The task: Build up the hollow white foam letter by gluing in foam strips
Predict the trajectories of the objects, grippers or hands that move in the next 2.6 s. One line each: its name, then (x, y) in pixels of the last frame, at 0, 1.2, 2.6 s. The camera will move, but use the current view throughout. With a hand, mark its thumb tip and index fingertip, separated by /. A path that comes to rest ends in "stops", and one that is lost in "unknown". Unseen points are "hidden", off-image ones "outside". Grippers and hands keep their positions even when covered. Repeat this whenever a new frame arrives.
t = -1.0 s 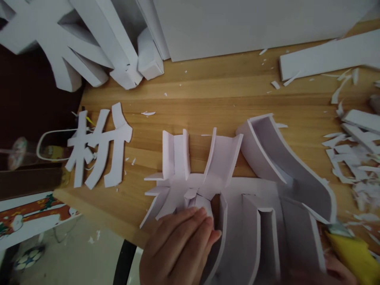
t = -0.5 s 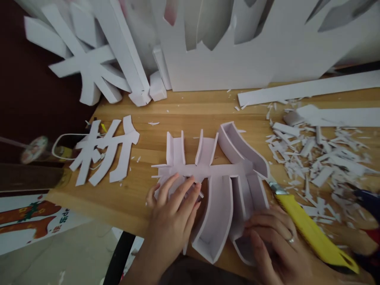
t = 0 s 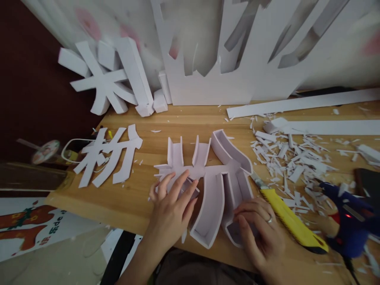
left hand: (190, 195)/(198, 182) (188, 197)/(181, 169) (171, 203)/(150, 179)
right hand: (243, 217)/(236, 224) (196, 180)/(193, 181) (193, 178)/(191, 180)

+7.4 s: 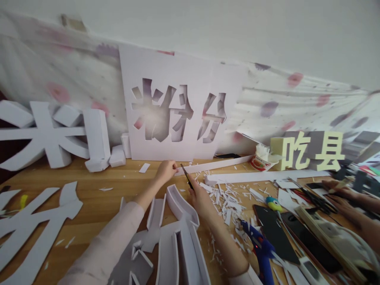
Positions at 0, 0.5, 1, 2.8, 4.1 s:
yellow utility knife: (189, 180) (188, 181) (189, 182) hidden (207, 220)
long narrow white foam strip: (214, 165) (213, 164) hidden hidden (221, 168)

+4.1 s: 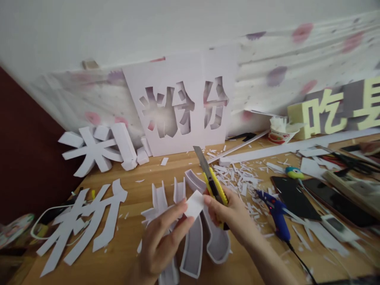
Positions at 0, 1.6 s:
yellow utility knife: (214, 185) (256, 219)
small rectangular white foam piece: (195, 205) (179, 207)
left hand: (178, 224)/(193, 217) (175, 206)/(182, 212)
right hand: (202, 193)/(205, 197) (236, 225)/(245, 232)

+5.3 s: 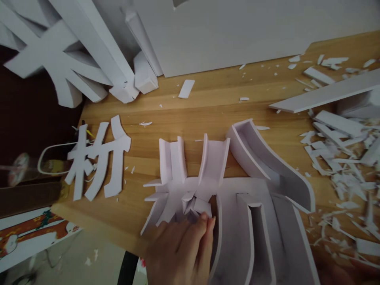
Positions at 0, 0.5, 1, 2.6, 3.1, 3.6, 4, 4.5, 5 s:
small rectangular white foam piece: (202, 207) (201, 210) (205, 214) hidden hidden (206, 219) hidden hidden hidden
left hand: (204, 222)/(206, 220) (207, 237)/(204, 218) (199, 238)/(209, 221) unknown

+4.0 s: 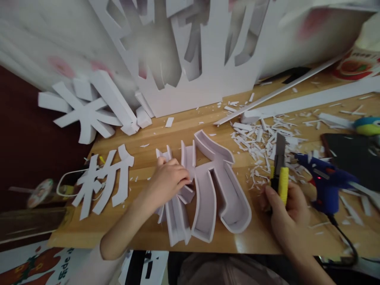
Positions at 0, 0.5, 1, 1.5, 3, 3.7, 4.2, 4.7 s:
yellow utility knife: (280, 179) (282, 182) (281, 181) (281, 185) (288, 217) (294, 277) (308, 279) (308, 249)
small rectangular white foam piece: hidden hidden hidden hidden (242, 231) (265, 227) (280, 234) (281, 227)
left hand: (189, 179)/(186, 185) (182, 178)/(187, 186) (186, 180)/(187, 187) (180, 177)/(186, 182) (236, 247)/(245, 265) (250, 258)/(262, 283) (255, 266)/outside (265, 248)/(277, 268)
right hand: (264, 185)/(271, 187) (268, 188)/(271, 187) (267, 188)/(269, 188) (266, 192)/(268, 187) (261, 231)/(259, 219) outside/(283, 255) outside/(293, 256) (310, 271)/(295, 232)

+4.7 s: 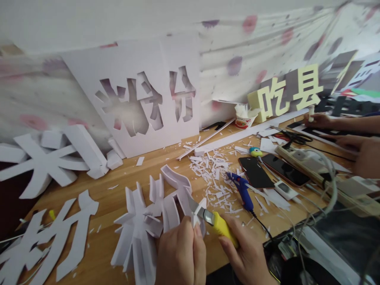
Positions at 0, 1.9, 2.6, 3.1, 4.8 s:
yellow utility knife: (220, 224) (205, 234) (222, 216) (214, 220) (218, 197)
small rectangular white foam piece: (199, 211) hidden (189, 200) (200, 200) (176, 194)
right hand: (219, 235)/(216, 218) (206, 249)/(204, 226) (225, 226)/(217, 216) (215, 233)/(208, 218) (221, 203)/(217, 205)

